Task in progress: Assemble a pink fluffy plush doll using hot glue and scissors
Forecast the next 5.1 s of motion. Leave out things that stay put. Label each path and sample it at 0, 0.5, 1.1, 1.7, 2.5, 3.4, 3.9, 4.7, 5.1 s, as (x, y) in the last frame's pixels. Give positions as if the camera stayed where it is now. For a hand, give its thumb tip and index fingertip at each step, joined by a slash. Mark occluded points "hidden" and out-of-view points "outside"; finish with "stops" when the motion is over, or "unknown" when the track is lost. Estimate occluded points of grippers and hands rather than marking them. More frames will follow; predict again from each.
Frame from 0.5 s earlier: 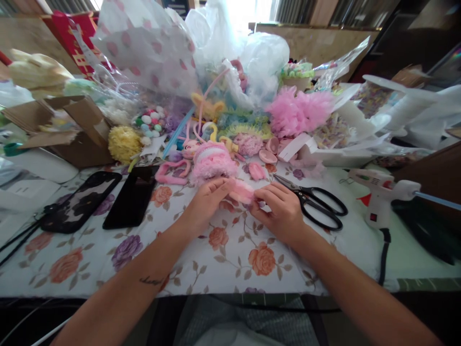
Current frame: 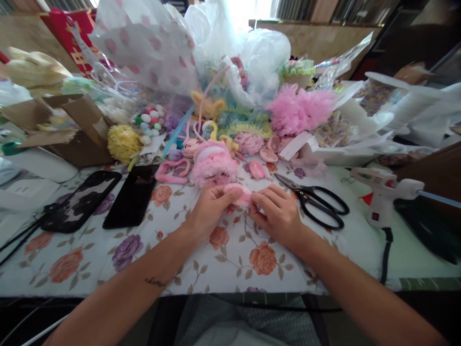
left hand: (243, 189)/(237, 202) (231, 175)/(234, 186) (229, 176)/(227, 169) (240, 185)/(241, 185) (240, 188)/(242, 180) (239, 191)/(240, 189) (238, 185)/(232, 195) (240, 185)/(233, 199) (236, 183)/(234, 197)

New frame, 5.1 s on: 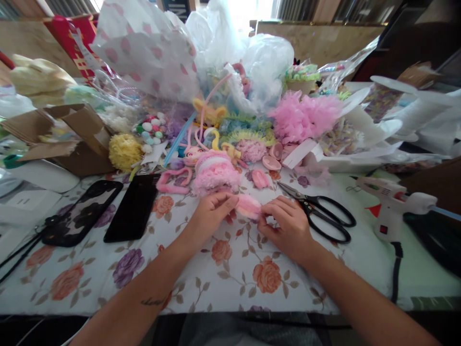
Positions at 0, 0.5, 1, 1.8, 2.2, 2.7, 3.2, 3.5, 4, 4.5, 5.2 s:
pink fluffy ear piece: (249, 207) (247, 208) (247, 207) (245, 206) (243, 201) (238, 205) (237, 204) (238, 204) (237, 204) (239, 207) (235, 201)
left hand: (239, 196)/(237, 211) (242, 201)/(236, 213) (237, 194)/(232, 213) (241, 197)/(238, 214) (236, 186)/(238, 201) (247, 204)/(242, 211) (246, 202)/(242, 209) (246, 203)/(243, 211) (249, 206)/(241, 215) (249, 208)/(244, 212) (249, 205)/(238, 213)
right hand: (264, 213)/(261, 221) (261, 216)/(259, 225) (261, 214)/(259, 223) (258, 213)/(258, 220) (259, 210)/(258, 218) (253, 215)/(250, 216) (254, 216)/(251, 212) (254, 215)/(250, 212) (252, 211)/(251, 217) (251, 213)/(249, 220) (250, 212)/(250, 226)

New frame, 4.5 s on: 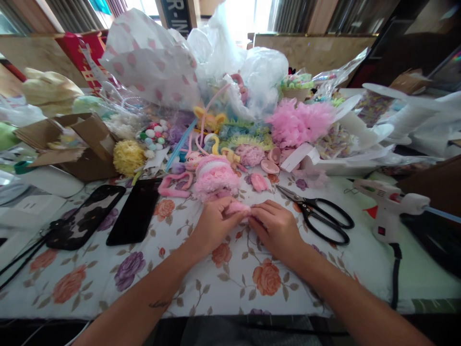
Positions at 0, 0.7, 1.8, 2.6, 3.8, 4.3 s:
pink fluffy ear piece: (238, 210) (235, 204) (233, 202) (234, 204) (247, 207) (249, 209)
left hand: (248, 211)/(243, 214) (247, 207)/(237, 215) (239, 199)/(230, 209) (243, 204)/(238, 204) (246, 212)/(245, 200) (245, 206)/(243, 205)
right hand: (251, 215)/(249, 223) (249, 215)/(249, 228) (249, 213)/(244, 211) (254, 200)/(249, 208) (248, 210)/(249, 210) (248, 211)/(248, 209)

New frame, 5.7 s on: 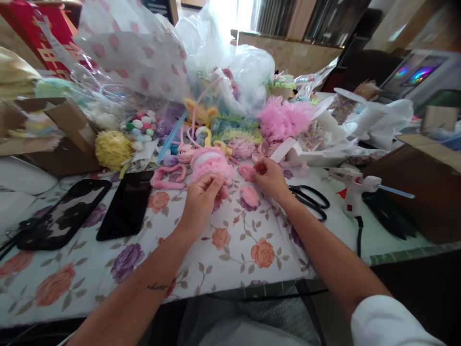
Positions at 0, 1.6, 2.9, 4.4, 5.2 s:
pink fluffy ear piece: (247, 172) (222, 184) (223, 176) stops
white hot glue gun: (356, 186) hidden (288, 204) stops
left hand: (224, 176)/(226, 187) (228, 187)/(227, 179) (231, 181)/(230, 175) (234, 184)/(235, 178) (229, 182)/(228, 173)

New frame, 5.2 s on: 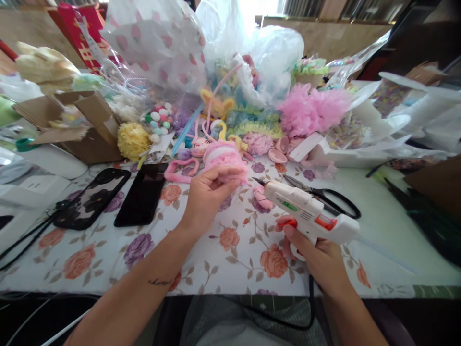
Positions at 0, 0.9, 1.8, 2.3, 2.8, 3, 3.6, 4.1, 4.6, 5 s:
white hot glue gun: (306, 210) (300, 211) (304, 206) (314, 205) (316, 211) (314, 213) (309, 213) stops
left hand: (242, 180)/(242, 170) (245, 183)/(244, 173) (240, 179)/(243, 170) (242, 183)/(240, 174) (231, 181)/(246, 180) (232, 181)/(248, 181) (234, 182)/(254, 186) (235, 182)/(253, 186) (232, 182)/(248, 182) (237, 185)/(252, 184)
right hand: (286, 225)/(280, 229) (281, 225)/(282, 240) (284, 219)/(280, 221) (291, 217)/(285, 216) (292, 225)/(284, 228) (292, 226)/(286, 237) (287, 226)/(285, 240) (288, 226)/(289, 252) (288, 225)/(287, 240) (288, 225)/(284, 240)

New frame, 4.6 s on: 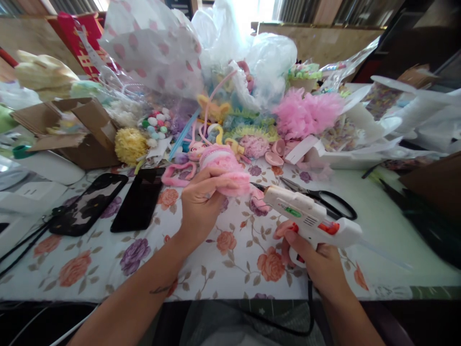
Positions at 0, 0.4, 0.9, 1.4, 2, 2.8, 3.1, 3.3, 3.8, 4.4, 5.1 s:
pink fluffy ear piece: (234, 184) (237, 186) (236, 186) (235, 183) (233, 182) (232, 181) (232, 183) (236, 183) (246, 191) (248, 195) (248, 197)
white hot glue gun: (305, 215) (302, 214) (302, 214) (301, 212) (300, 216) (309, 209) (415, 203) (403, 196) (408, 197) stops
left hand: (227, 187)/(243, 186) (233, 189)/(247, 188) (230, 190)/(245, 188) (224, 188)/(241, 185) (225, 186)/(242, 184) (224, 183)/(236, 182) (226, 187)/(235, 180) (228, 188)/(238, 181) (239, 193)/(245, 192) (242, 197)/(251, 195) (248, 197)/(255, 197)
right hand: (284, 228)/(283, 243) (283, 228)/(280, 243) (283, 230)/(283, 247) (283, 227)/(279, 229) (282, 230)/(280, 246) (289, 224)/(284, 222) (379, 208)/(372, 219) (376, 199)/(377, 210) (341, 218)/(339, 211) (257, 210)/(258, 194) (261, 207)/(262, 199)

